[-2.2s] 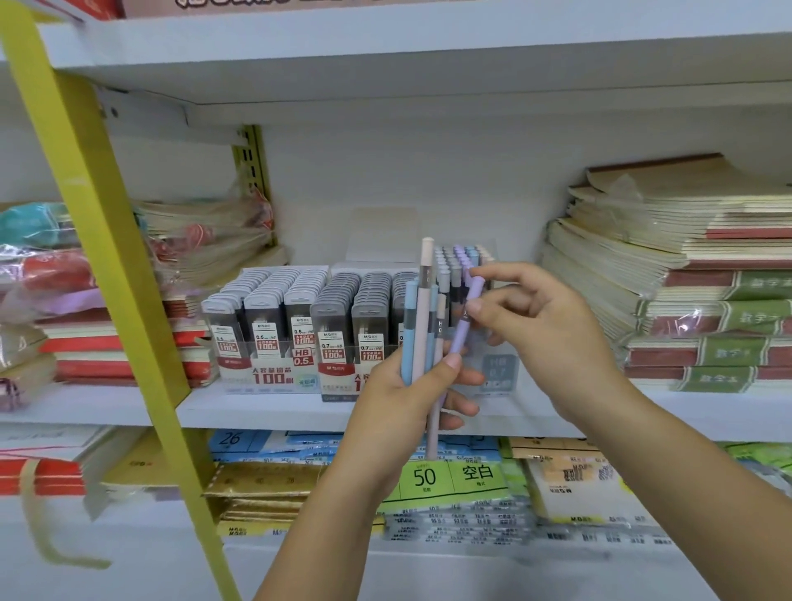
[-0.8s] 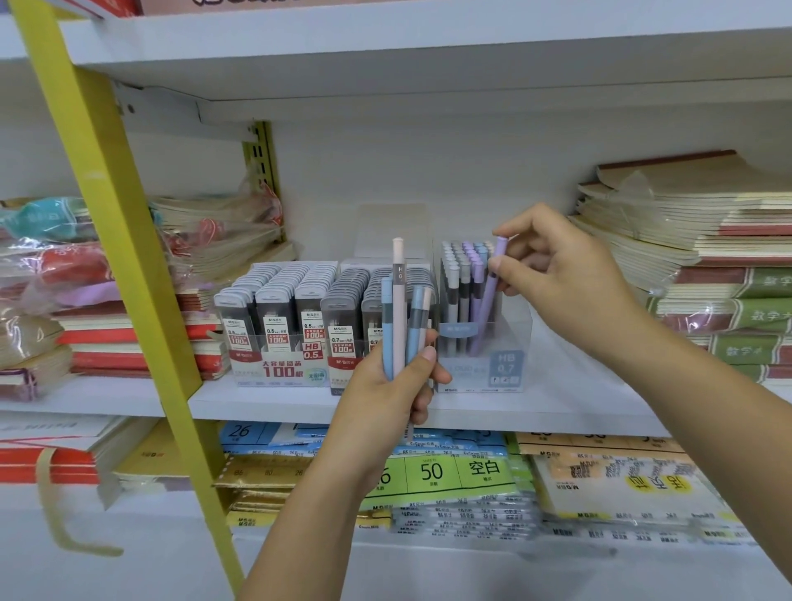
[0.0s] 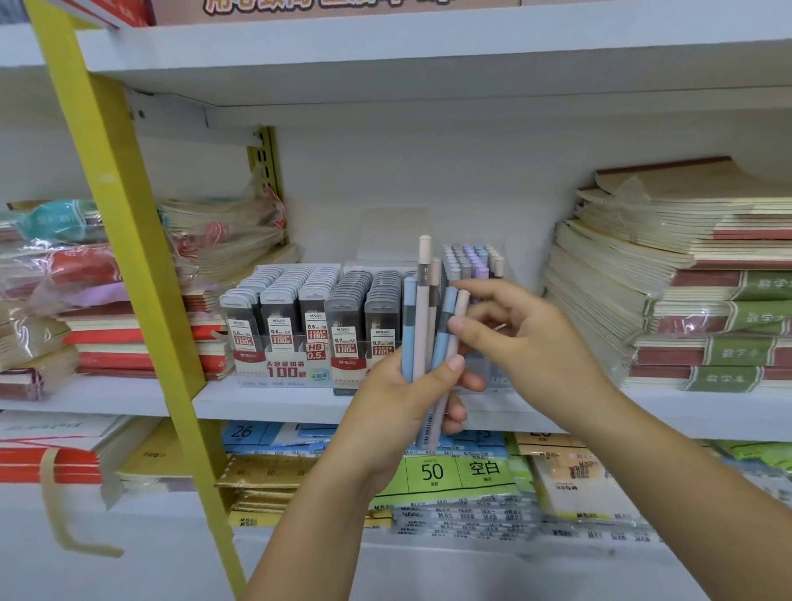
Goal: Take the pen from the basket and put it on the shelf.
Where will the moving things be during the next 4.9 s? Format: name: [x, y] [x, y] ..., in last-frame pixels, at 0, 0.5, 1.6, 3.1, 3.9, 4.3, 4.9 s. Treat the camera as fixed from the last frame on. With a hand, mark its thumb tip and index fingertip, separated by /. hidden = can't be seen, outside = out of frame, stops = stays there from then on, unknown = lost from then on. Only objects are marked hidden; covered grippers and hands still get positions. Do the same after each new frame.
pale pink pen-shaped tube: [450, 353] [536, 259] [510, 297] hidden hidden hidden hidden
light blue pen-shaped tube: [442, 330] [425, 325] [420, 324] [506, 277] [490, 286] hidden hidden
pale pink pen-shaped tube: [433, 310] hidden [405, 322] [418, 322] [422, 323] [435, 321] [541, 260]
pale pink pen-shaped tube: [421, 307] [408, 310] [394, 312] [408, 311] [410, 314] [421, 314] [420, 320]
light blue pen-shaped tube: [408, 331] [394, 332] [384, 333] [395, 333] [398, 336] [406, 338] [404, 341]
left hand: [459, 356]/[467, 352] [434, 342]/[439, 354] [421, 348]/[431, 337] [433, 343]/[434, 353] [434, 348]/[441, 352] [444, 353]/[458, 353] [443, 363]/[450, 358]
right hand: [449, 319]/[446, 281] [567, 219]/[579, 187] [506, 273]/[504, 253] [513, 256]/[513, 232] [492, 262]/[489, 248] [508, 248]/[497, 243] [547, 223]/[577, 198]

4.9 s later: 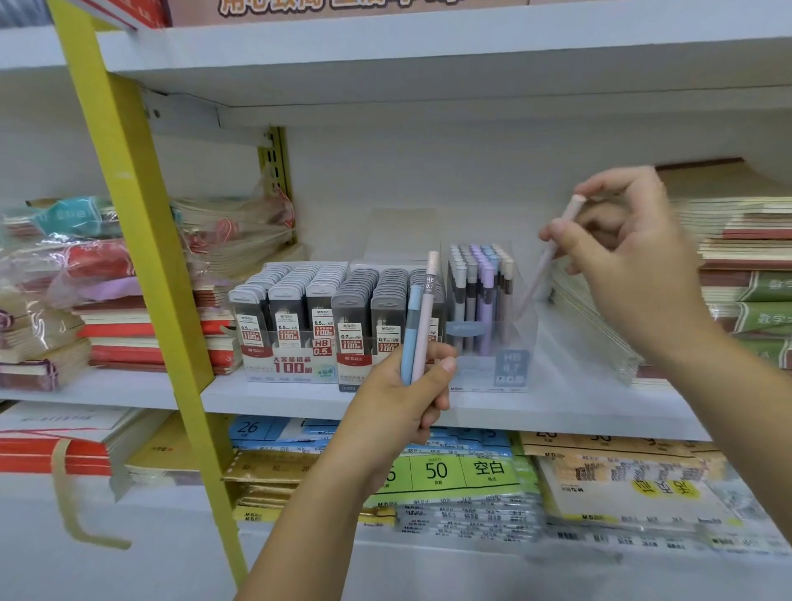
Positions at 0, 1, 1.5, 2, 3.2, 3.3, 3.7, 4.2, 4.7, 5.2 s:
pale pink pen-shaped tube: [547, 257] [512, 308] hidden hidden hidden hidden hidden hidden hidden hidden
pale pink pen-shaped tube: [426, 317] [430, 319] [456, 323] [537, 275] hidden hidden hidden hidden hidden hidden
light blue pen-shaped tube: hidden hidden hidden [441, 333] [452, 327] [461, 329] [546, 249] [504, 298] [499, 306] hidden
light blue pen-shaped tube: [410, 337] [414, 338] [434, 345] [418, 338] [426, 333] [432, 334] [411, 335] [403, 335] [403, 334] [429, 331]
left hand: [448, 359]/[455, 355] [448, 358]/[459, 360] [467, 368]/[476, 372] [434, 350]/[454, 359] [447, 345]/[475, 353] [453, 345]/[483, 353] [427, 341]/[453, 341] [415, 340]/[442, 350] [414, 340]/[441, 349] [442, 339]/[469, 353]
right hand: [553, 220]/[583, 195] [506, 280]/[515, 263] [463, 285]/[463, 252] [544, 240]/[550, 211] [496, 275]/[492, 255] [470, 295]/[464, 264] [569, 193]/[566, 172] [508, 258]/[502, 244] [506, 255]/[505, 257] [477, 278]/[464, 255]

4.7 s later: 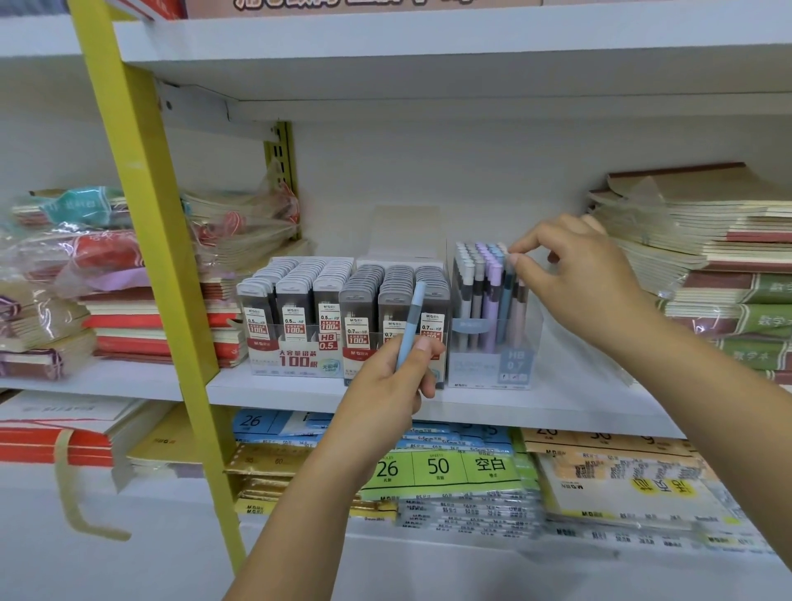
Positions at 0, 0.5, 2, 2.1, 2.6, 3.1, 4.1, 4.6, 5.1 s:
light blue pen-shaped tube: [410, 330] [437, 326] [502, 303] [502, 304] hidden hidden hidden hidden hidden
clear display box of pastel tubes: [493, 336] [493, 336] [493, 336] [493, 336] [480, 324] [487, 329] [494, 293] stops
box of light gray 0.5 pencil lead cases: [293, 317] [293, 317] [293, 317] [293, 317] [293, 317] [293, 317] [310, 320] stops
left hand: [421, 335]/[447, 345] [449, 335]/[476, 349] [454, 347]/[441, 292] [454, 346]/[441, 292] [398, 352]/[384, 268] [427, 296]/[422, 258] [302, 282]/[311, 257] [313, 284]/[321, 257] [327, 295]/[337, 260]
right hand: [513, 253]/[512, 255] [486, 274]/[474, 251] [499, 282]/[503, 262] [496, 283]/[499, 256] [467, 362]/[475, 278] [447, 275]/[454, 240] [334, 279]/[345, 259] [339, 291]/[344, 250] [380, 304]/[398, 265]

